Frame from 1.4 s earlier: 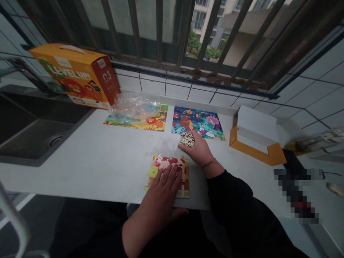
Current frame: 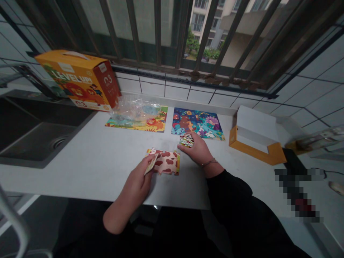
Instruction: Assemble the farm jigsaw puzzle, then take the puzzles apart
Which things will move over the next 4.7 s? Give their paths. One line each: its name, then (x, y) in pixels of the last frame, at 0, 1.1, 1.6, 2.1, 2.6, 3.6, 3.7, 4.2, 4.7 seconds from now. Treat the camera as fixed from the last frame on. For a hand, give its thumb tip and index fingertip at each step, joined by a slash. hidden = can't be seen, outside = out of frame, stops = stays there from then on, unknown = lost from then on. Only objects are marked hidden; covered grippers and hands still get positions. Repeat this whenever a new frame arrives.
farm puzzle with cow picture: (164, 163) (168, 179) (168, 187) (172, 172) (171, 172) (171, 177) (171, 177) (170, 182) (170, 183)
left hand: (152, 168)/(159, 155) (178, 209)/(180, 173) (165, 201)/(180, 188) (165, 176)/(173, 164) (155, 186)/(170, 178) (144, 194)/(162, 180) (143, 195)/(163, 179) (142, 203)/(157, 188) (151, 179)/(161, 161)

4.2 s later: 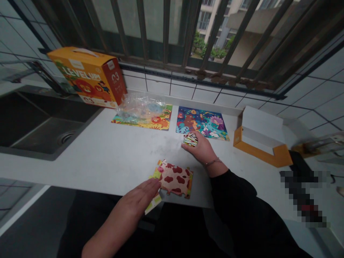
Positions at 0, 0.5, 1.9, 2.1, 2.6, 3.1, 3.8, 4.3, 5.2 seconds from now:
stack of jigsaw pieces: (190, 140) (190, 140) (190, 139) (190, 140) (190, 139) (190, 140) (190, 139) (190, 140) (180, 152)
farm puzzle with cow picture: (174, 179) (174, 180) (169, 165) (172, 167) (173, 171) (173, 172) (173, 171) (176, 168) (174, 178)
left hand: (146, 198)/(162, 184) (155, 175)/(166, 158) (176, 195)/(166, 163) (175, 202)/(175, 174) (169, 199)/(172, 185) (164, 192)/(155, 171) (159, 193)/(159, 181) (174, 192)/(178, 173) (166, 155)/(166, 153)
right hand: (182, 145)/(188, 135) (182, 145)/(188, 135) (182, 145)/(187, 135) (182, 145)/(187, 135) (182, 145)/(187, 135) (182, 145)/(187, 135) (182, 145)/(187, 135) (182, 145)/(187, 135) (176, 167)/(176, 145)

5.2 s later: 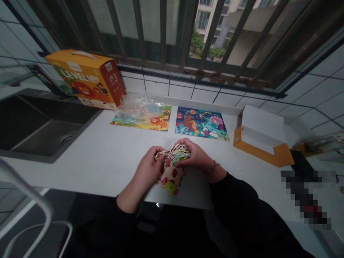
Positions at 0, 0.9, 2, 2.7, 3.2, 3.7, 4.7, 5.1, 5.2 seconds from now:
stack of jigsaw pieces: (178, 153) (176, 157) (186, 143) (186, 143) (186, 142) (186, 142) (190, 139) stops
farm puzzle with cow picture: (171, 177) (171, 177) (166, 180) (169, 165) (155, 151) (135, 135) (176, 161) stops
left hand: (165, 156)/(165, 154) (166, 143)/(167, 139) (162, 203)/(171, 189) (158, 178)/(168, 168) (146, 145)/(146, 146) (135, 143)/(134, 140) (170, 180)/(178, 175) (170, 171)/(177, 167) (174, 167)/(180, 163)
right hand: (175, 169)/(175, 146) (170, 171)/(170, 149) (178, 150)/(183, 136) (178, 150)/(183, 136) (179, 150)/(183, 136) (178, 150)/(183, 136) (181, 143)/(189, 132) stops

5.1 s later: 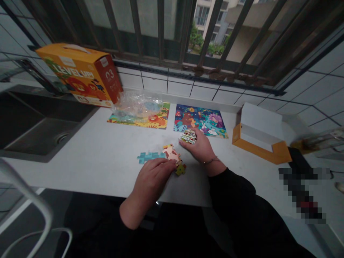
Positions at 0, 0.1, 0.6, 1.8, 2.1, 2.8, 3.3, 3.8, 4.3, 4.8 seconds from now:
stack of jigsaw pieces: (189, 137) (189, 137) (189, 136) (181, 147) (180, 147) (181, 147) (181, 146) (179, 147) (178, 147) (176, 148)
farm puzzle with cow picture: (174, 159) (175, 159) (176, 161) (170, 145) (169, 145) (168, 143) hidden hidden hidden hidden
left hand: (169, 170)/(175, 165) (172, 165)/(178, 162) (164, 169)/(178, 154) (165, 143)/(169, 136) (162, 143)/(167, 137) (159, 142)/(169, 134) (152, 137)/(157, 130) (162, 145)/(168, 139) (166, 151)/(170, 134) (166, 136)/(171, 133)
right hand: (180, 142)/(187, 131) (180, 141)/(188, 131) (180, 141)/(187, 131) (182, 147)/(176, 140) (183, 148)/(177, 141) (184, 150)/(177, 142) (181, 152)/(179, 140) (184, 142)/(177, 138) (182, 140)/(174, 140) (168, 163)/(171, 138)

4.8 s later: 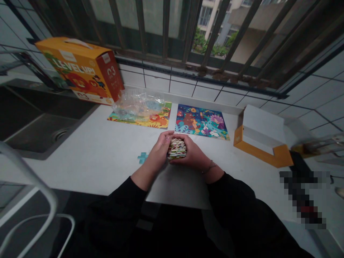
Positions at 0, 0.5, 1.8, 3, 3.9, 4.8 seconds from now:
stack of jigsaw pieces: (177, 148) (187, 140) (180, 149) (181, 145) (181, 145) (178, 154)
small teal-backed cow puzzle fragment: (144, 158) hidden (156, 149) (154, 157) (151, 154) (165, 153)
left hand: (168, 136)/(173, 133) (168, 142)/(167, 135) (157, 144)/(157, 139) (141, 158)/(150, 150) (144, 149)/(137, 147) (165, 150)/(167, 147)
right hand: (170, 164)/(173, 138) (176, 153)/(185, 131) (172, 164)/(176, 141) (174, 157)/(180, 136) (174, 157)/(180, 137) (173, 171)/(172, 140)

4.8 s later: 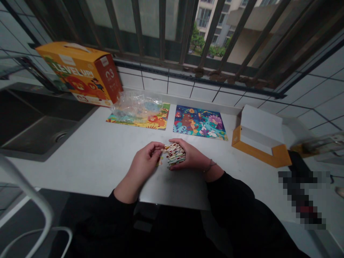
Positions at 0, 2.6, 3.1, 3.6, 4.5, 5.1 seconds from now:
stack of jigsaw pieces: (176, 155) (259, 133) (245, 135) stops
blue ocean puzzle: (199, 122) (199, 122) (199, 122) (199, 122) (199, 121) (194, 131)
left hand: (163, 151)/(165, 148) (168, 140)/(172, 142) (174, 143)/(174, 145) (175, 144)/(175, 146) (161, 132)/(163, 128) (167, 134)/(168, 139)
right hand: (170, 172)/(170, 141) (249, 132)/(261, 133) (244, 123)/(253, 131) (251, 126)/(253, 130) (183, 142)/(186, 130) (208, 129)/(210, 128)

